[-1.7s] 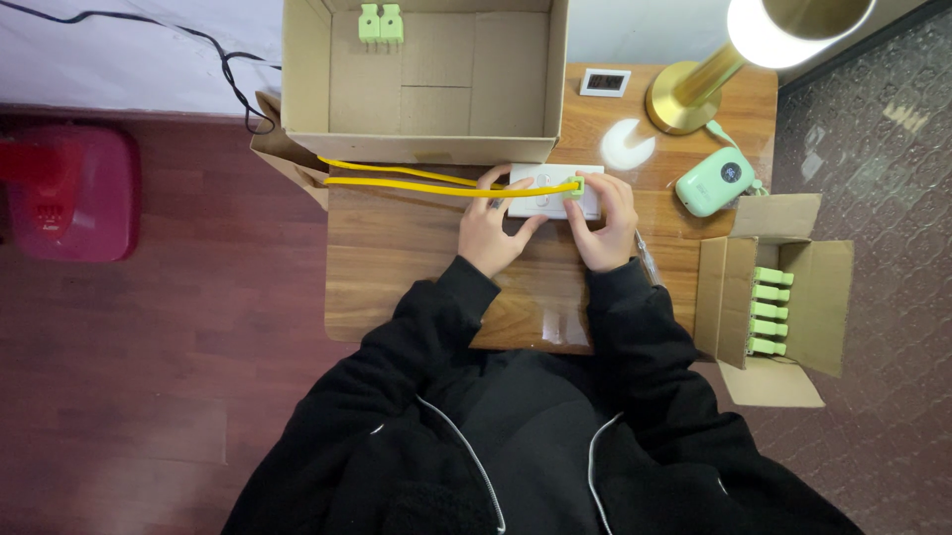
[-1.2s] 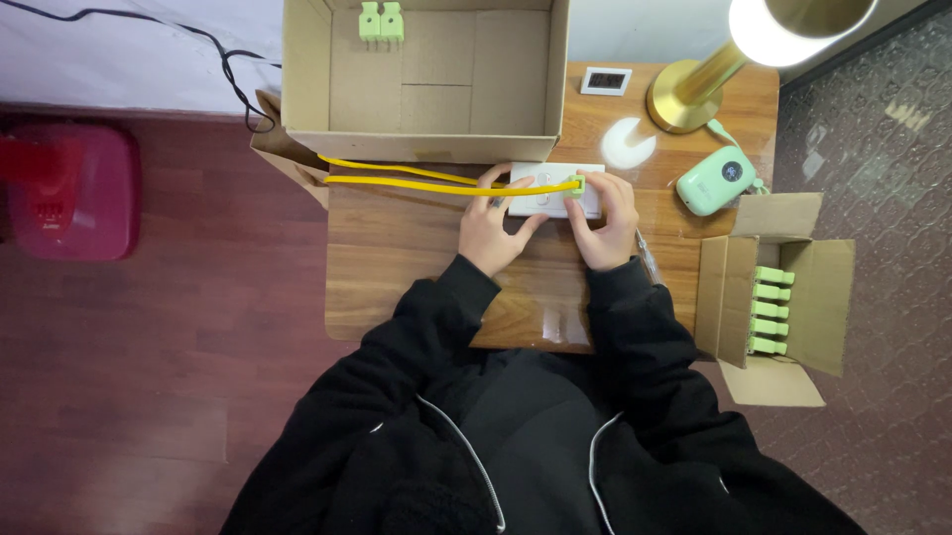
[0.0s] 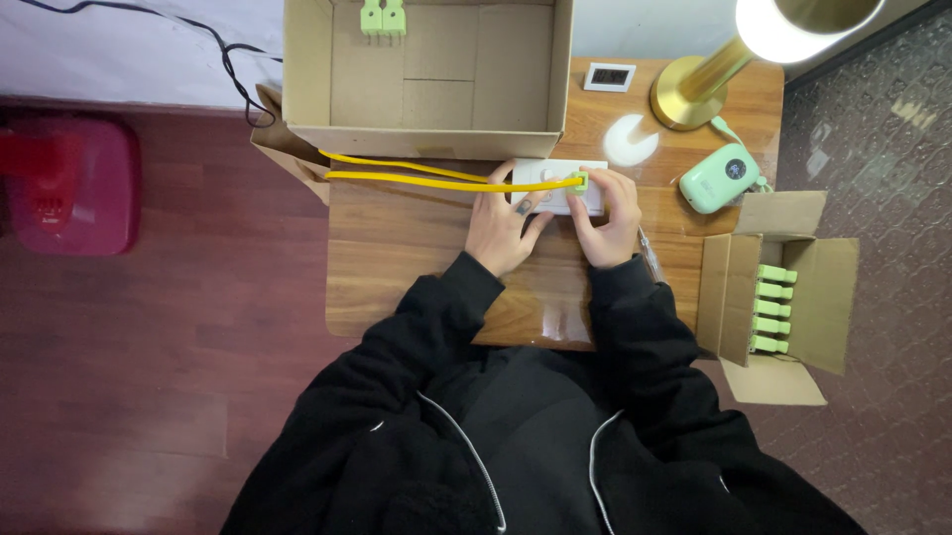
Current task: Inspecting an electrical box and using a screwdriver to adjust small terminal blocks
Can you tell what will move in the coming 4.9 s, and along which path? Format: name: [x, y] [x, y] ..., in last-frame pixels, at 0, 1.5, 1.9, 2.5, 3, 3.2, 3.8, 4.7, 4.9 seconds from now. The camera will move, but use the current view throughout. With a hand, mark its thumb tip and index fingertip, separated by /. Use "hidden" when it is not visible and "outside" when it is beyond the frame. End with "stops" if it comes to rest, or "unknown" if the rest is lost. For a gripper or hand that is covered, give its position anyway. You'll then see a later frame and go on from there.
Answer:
light green plug body: [579, 183] [579, 184] [580, 183] [582, 185] [576, 201] [563, 238] [549, 269] stops
light green plug cover: hidden hidden hidden hidden [577, 200] [565, 238] [551, 267] stops
yellow cable: [446, 184] [446, 185] [448, 185] [447, 186] [438, 193] [426, 209] [414, 219] stops
clear-handled screwdriver: [647, 250] [647, 250] [647, 250] [647, 250] [647, 250] [647, 250] [647, 250] [658, 238] [672, 262]
left hand: [548, 213]/[549, 184] [549, 211]/[539, 172] [548, 210]/[537, 170] [549, 211]/[538, 170] [544, 220]/[537, 194] [548, 279]/[545, 275] [550, 278]/[550, 256] [561, 273]/[547, 253] [560, 275]/[547, 253]
right hand: [570, 194]/[585, 175] [574, 194]/[582, 163] [570, 189]/[569, 165] [574, 189]/[573, 166] [567, 212]/[577, 183] [560, 252]/[562, 224] [573, 266]/[583, 240] [652, 252]/[678, 262] [639, 252]/[671, 252]

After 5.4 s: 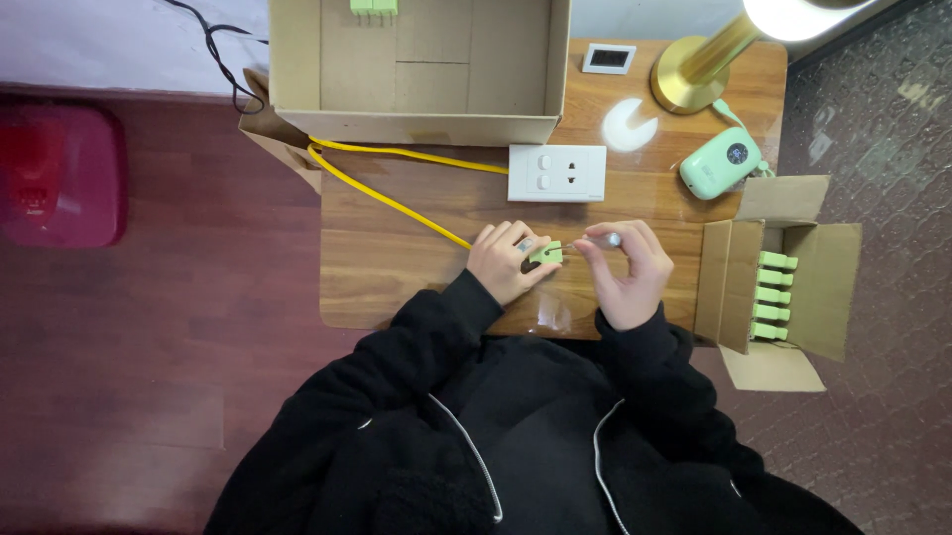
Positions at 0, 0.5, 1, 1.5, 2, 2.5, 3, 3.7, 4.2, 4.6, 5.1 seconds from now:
clear-handled screwdriver: [592, 242] [587, 231] [589, 232] [590, 232] [586, 236] [578, 241] [583, 257] [581, 253] [569, 253] [574, 263] [581, 272]
right hand: [576, 238]/[589, 235] [574, 233]/[587, 232] [577, 229]/[590, 230] [576, 231]/[591, 230] [568, 235]/[582, 235] [554, 245]/[557, 244] [564, 249]/[562, 242] [553, 242]/[562, 240] [553, 249]/[558, 247] [566, 253]/[559, 237] [576, 243]/[555, 229]

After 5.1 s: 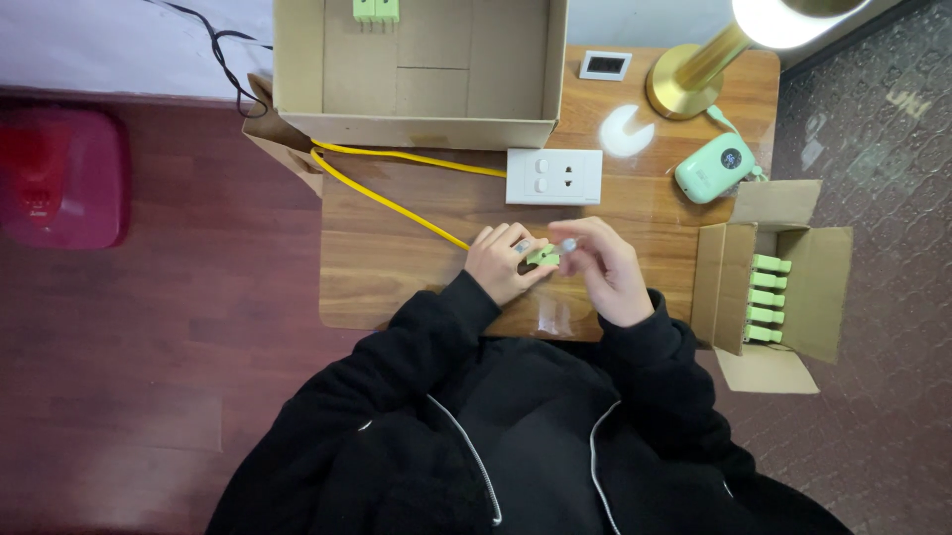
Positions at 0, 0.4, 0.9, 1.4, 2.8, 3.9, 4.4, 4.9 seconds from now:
right hand: [572, 243]/[551, 229] [561, 253]/[562, 248] [551, 260]/[562, 250] [544, 265]/[560, 251] [577, 247]/[554, 243] [554, 257]/[566, 245] [556, 262]/[568, 237] [563, 251]/[558, 231]

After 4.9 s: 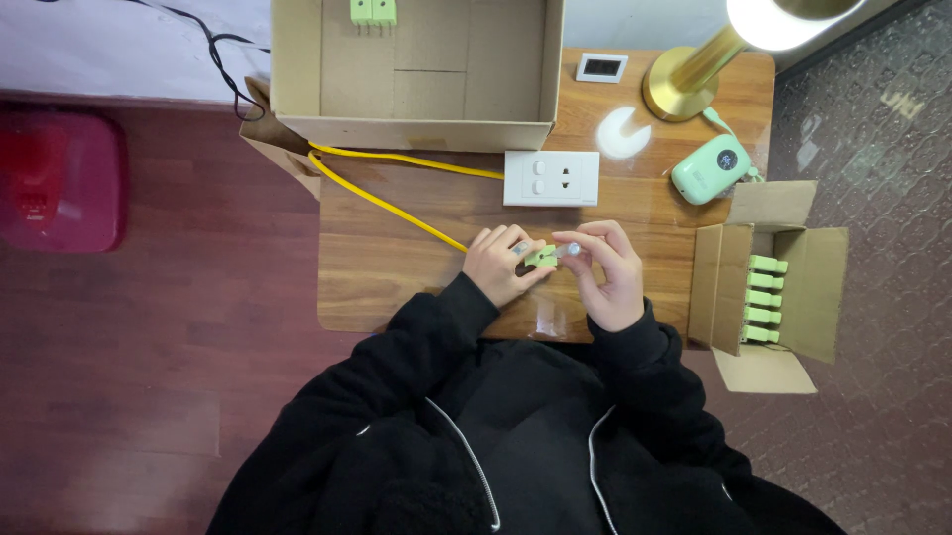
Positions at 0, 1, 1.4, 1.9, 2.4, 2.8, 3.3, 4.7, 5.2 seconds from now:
light green plug cover: [543, 256] [543, 254] [548, 250] [543, 266] [541, 262] [550, 247] [557, 241] [582, 229] [582, 229]
clear-handled screwdriver: [564, 251] [634, 219] stops
left hand: [553, 268]/[541, 247] [543, 269]/[541, 245] [547, 264]/[542, 240] [539, 278]/[540, 254] [519, 261]/[514, 258] stops
right hand: [560, 254]/[555, 234] [640, 253]/[648, 240] [613, 256]/[612, 236] [547, 277]/[548, 254] [547, 277]/[546, 253] [554, 264]/[557, 237] [570, 251]/[562, 236] [559, 262]/[559, 260] [570, 257]/[573, 256]

